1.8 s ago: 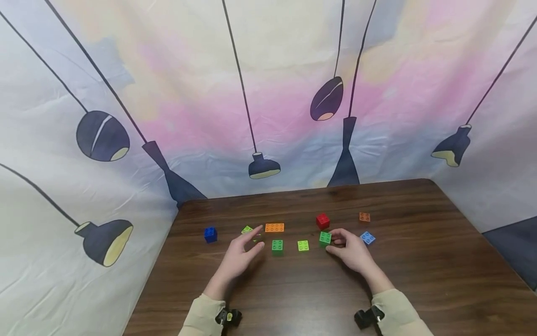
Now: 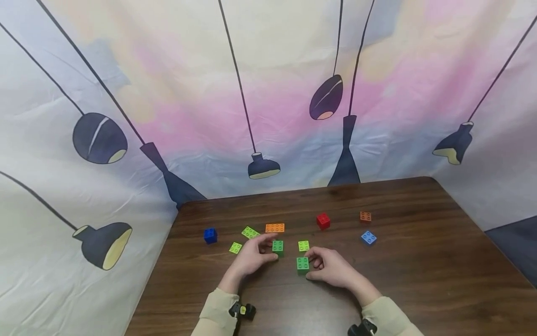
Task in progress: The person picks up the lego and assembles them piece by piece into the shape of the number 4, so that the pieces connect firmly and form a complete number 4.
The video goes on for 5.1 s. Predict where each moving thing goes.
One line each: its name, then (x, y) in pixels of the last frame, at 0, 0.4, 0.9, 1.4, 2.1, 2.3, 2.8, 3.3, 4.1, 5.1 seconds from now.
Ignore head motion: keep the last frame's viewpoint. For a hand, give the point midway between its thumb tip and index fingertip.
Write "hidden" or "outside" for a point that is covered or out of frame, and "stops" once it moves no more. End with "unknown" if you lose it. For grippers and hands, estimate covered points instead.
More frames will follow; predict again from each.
green square brick: (278, 247) (278, 248) (281, 246) (290, 246) (299, 254) (301, 257) stops
left hand: (272, 246) (272, 248) (273, 245) (284, 247) (292, 257) (295, 259) (296, 260) (295, 261) (295, 262) (258, 238)

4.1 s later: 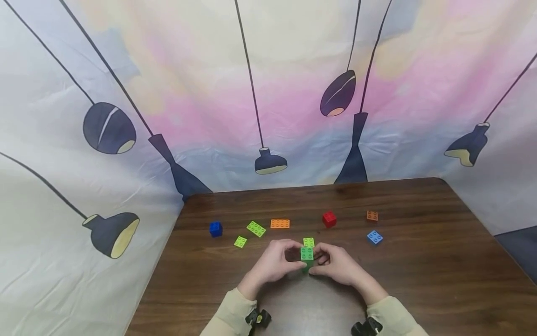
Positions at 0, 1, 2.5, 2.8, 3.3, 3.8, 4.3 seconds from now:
long lime green plate: (256, 229) (256, 229) (257, 231) (256, 230) (254, 229) (256, 228) (273, 238)
left hand: (300, 258) (263, 234) (253, 232) (252, 231) (250, 230) (253, 229) (272, 238)

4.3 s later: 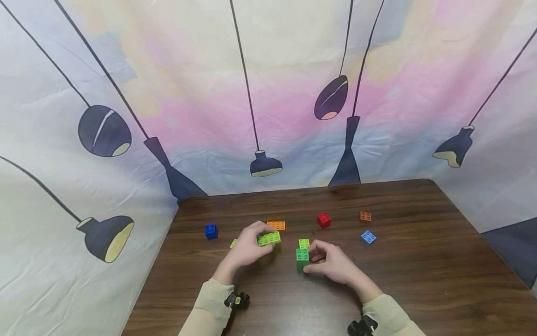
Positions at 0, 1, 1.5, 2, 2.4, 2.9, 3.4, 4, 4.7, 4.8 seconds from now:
green square brick: (302, 257) (303, 261) (303, 262) (303, 262) (304, 262) (304, 261) (304, 262) (304, 262) (309, 267) (311, 266)
long lime green plate: (269, 239) (295, 253) (297, 253) (296, 253) (296, 254) (296, 254) (297, 253) (298, 254) (304, 258) (306, 257)
left hand: (268, 239) (296, 256) (297, 257) (297, 257) (297, 256) (297, 256) (296, 256) (296, 256) (282, 236) (282, 237)

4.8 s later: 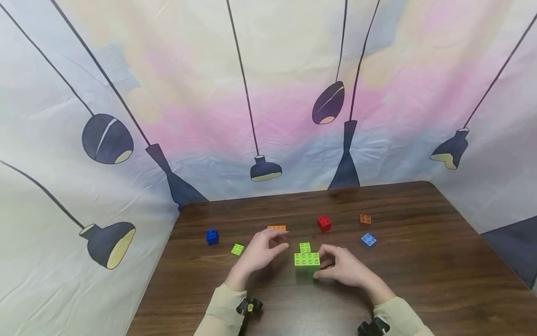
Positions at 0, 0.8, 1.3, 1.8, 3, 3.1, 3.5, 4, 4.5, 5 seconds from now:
long orange plate: (277, 228) (277, 228) (277, 228) (276, 229) (278, 231) (278, 231) (278, 230) (280, 231) (287, 238) (298, 248)
left hand: (282, 240) (289, 247) (276, 237) (271, 229) (274, 233) (273, 233) (273, 231) (277, 232) (287, 238) (300, 250)

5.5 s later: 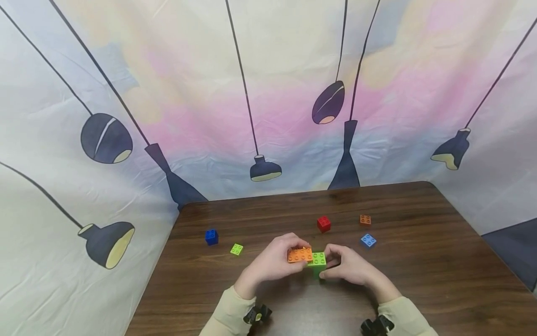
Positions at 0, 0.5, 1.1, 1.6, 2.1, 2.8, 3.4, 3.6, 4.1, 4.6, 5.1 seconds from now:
left hand: (302, 258) (302, 261) (302, 262) (305, 261) (305, 262) (305, 262) (305, 262) (305, 262) (305, 262) (305, 261) (295, 244)

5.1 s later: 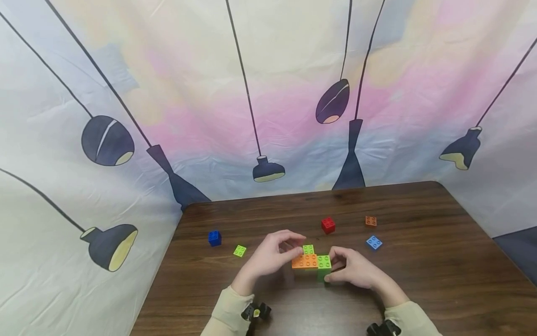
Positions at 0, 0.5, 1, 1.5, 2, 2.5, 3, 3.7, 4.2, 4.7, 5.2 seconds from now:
small lime green square plate: (308, 249) (308, 249) (308, 249) (307, 249) (305, 247) (305, 246) (300, 241) (293, 262) (302, 272) hidden hidden
left hand: (298, 247) (294, 247) (295, 248) (301, 249) (300, 249) (299, 249) (295, 244) (291, 266) (293, 268) (295, 266) (299, 263)

